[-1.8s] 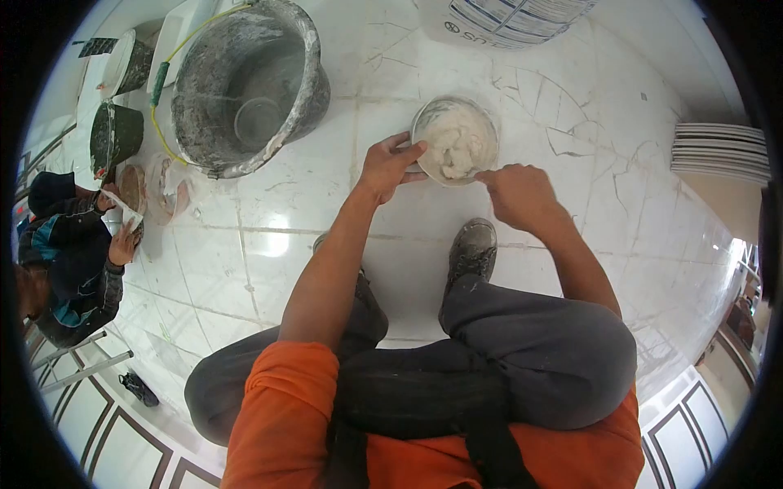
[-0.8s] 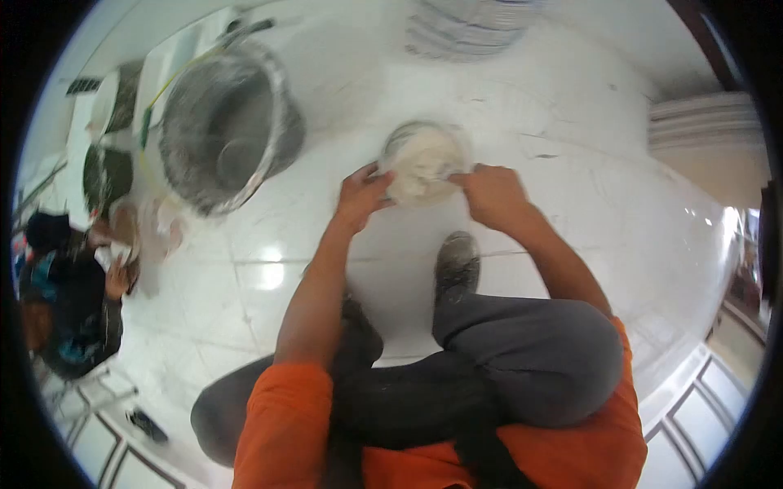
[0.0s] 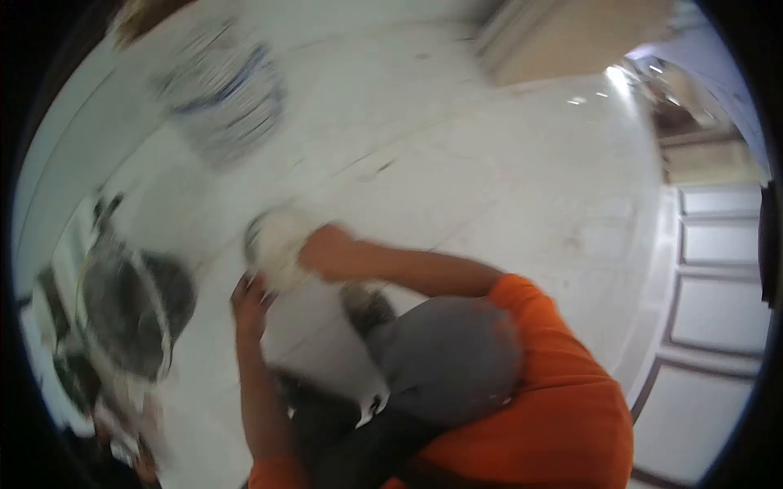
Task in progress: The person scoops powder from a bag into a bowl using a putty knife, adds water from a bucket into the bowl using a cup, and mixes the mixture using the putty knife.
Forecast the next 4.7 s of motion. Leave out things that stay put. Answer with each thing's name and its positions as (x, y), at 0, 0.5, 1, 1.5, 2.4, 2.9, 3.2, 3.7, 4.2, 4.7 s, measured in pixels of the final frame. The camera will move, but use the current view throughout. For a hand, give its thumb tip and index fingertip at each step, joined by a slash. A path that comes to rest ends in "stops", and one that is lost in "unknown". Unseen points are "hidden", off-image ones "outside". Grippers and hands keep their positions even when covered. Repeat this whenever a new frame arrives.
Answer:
putty knife: (302, 252) (306, 253) (295, 258) (287, 249) (302, 260) (317, 233) (320, 236) (327, 257) (322, 263) (312, 255)
right hand: (329, 265)/(326, 266) (331, 256)/(318, 251) (325, 262)/(304, 260) (311, 251)/(296, 249) (319, 264)/(315, 254) (326, 233)/(328, 227) (326, 229)/(330, 224) (338, 264)/(337, 253) (324, 267)/(323, 255) (324, 257)/(318, 252)

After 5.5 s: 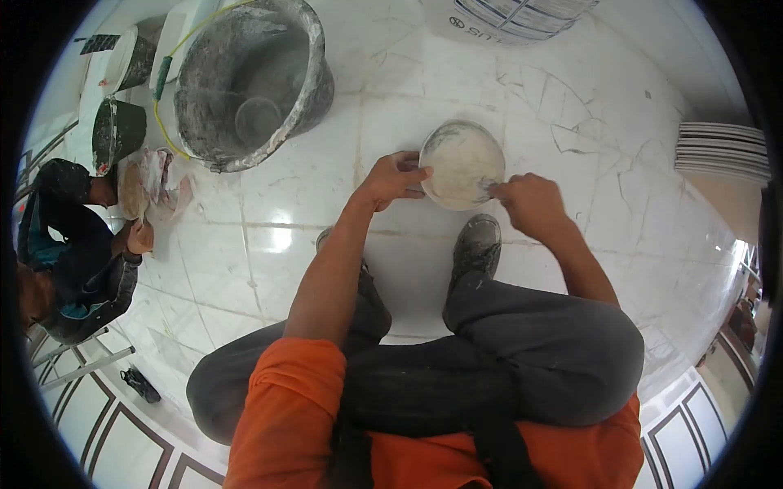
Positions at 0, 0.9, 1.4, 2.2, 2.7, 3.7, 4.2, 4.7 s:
round mixing bowl: (461, 164) (472, 176) (468, 154) (464, 144) stops
putty knife: (491, 187) (496, 202) (498, 162) (486, 156) (491, 138) (504, 139) (481, 170) (494, 166)
left hand: (433, 169)/(420, 158) (445, 167)/(433, 167) (439, 152)/(430, 152) (433, 147)/(424, 146) stops
right hand: (507, 200)/(496, 192) (506, 217)/(499, 205) (511, 186)/(506, 178) (495, 170)/(490, 164) (496, 152)/(497, 146) (508, 151)/(511, 140) (491, 179)/(496, 187) (501, 174)/(504, 177)

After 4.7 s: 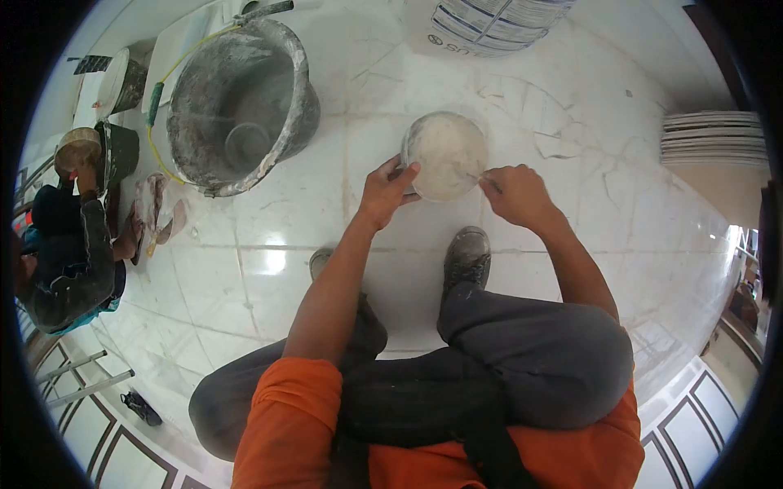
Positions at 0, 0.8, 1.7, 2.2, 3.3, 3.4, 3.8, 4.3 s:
round mixing bowl: (444, 156) (443, 155) (458, 193) stops
putty knife: (477, 178) (469, 190) (487, 219) (481, 218) (471, 225) (476, 219) (485, 209) (466, 217)
left hand: (419, 163)/(408, 158) (417, 161)/(406, 158) (441, 175)/(419, 168) (441, 169)/(437, 152) (439, 177)/(435, 161) (440, 177)/(436, 159) (434, 174)/(430, 159) (434, 174)/(431, 161)
right hand: (485, 186)/(488, 189) (480, 196)/(485, 202) (499, 233)/(494, 219) (499, 234)/(488, 219) (489, 242)/(479, 225) (496, 232)/(487, 217) (497, 219)/(492, 210) (479, 229)/(471, 216)

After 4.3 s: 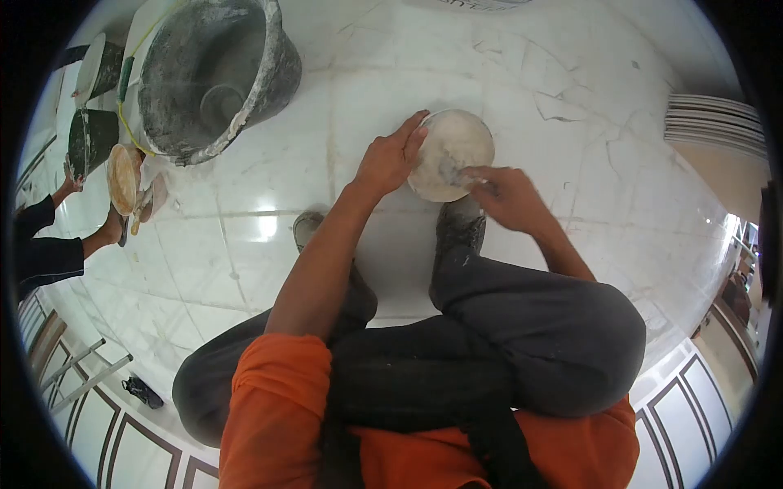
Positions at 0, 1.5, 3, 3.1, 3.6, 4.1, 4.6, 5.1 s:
putty knife: (460, 176) (482, 162) (478, 177) (480, 177) (497, 153) (468, 186) (463, 193) (480, 170)
right hand: (474, 189)/(465, 174) (494, 181)/(483, 161) (499, 188)/(486, 174) (495, 195)/(481, 181) (507, 169)/(498, 153) (489, 193)/(478, 178) (486, 203)/(471, 188) (495, 185)/(486, 169)

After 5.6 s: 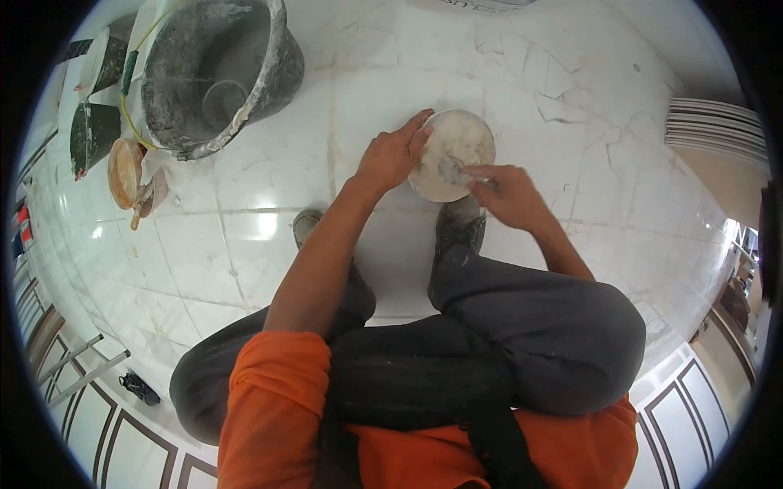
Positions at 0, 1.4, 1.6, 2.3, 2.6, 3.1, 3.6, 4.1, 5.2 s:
putty knife: (462, 174) (486, 149) (486, 173) (501, 149) (493, 156) (487, 184) (472, 184) (484, 169) (472, 171)
right hand: (478, 184)/(470, 174) (496, 162)/(489, 144) (500, 188)/(493, 171) (514, 166)/(505, 149) (506, 169)/(498, 151) (493, 195)/(491, 176) (489, 193)/(479, 173) (498, 186)/(489, 166) (496, 192)/(478, 177)

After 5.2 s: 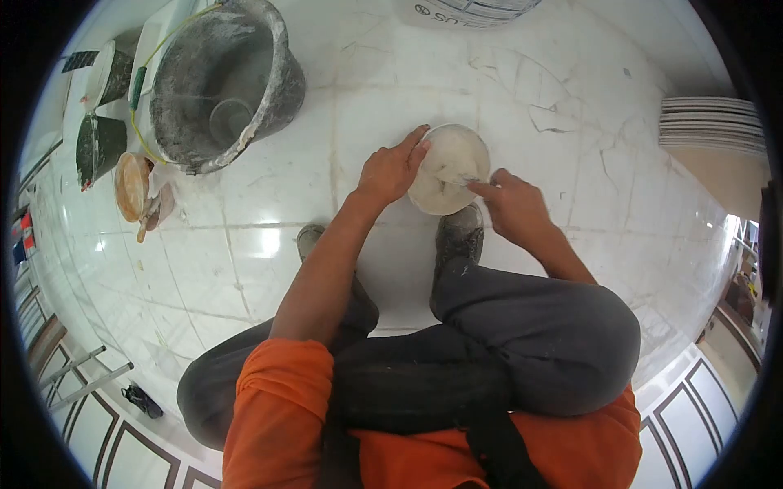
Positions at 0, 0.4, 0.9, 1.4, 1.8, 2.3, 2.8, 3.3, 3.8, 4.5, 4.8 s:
putty knife: (467, 183) (468, 179) (471, 192) (469, 187) (464, 196) (483, 170) (464, 194) (483, 174) (474, 188) (476, 181) (474, 190)
right hand: (491, 202)/(474, 188) (482, 193)/(473, 183) (484, 201)/(474, 190) (483, 194)/(475, 182) (478, 207)/(469, 197) (491, 182)/(486, 171) (478, 206)/(468, 196) (492, 189)/(487, 178) (485, 196)/(476, 188) (488, 187)/(483, 180) (494, 197)/(487, 190)

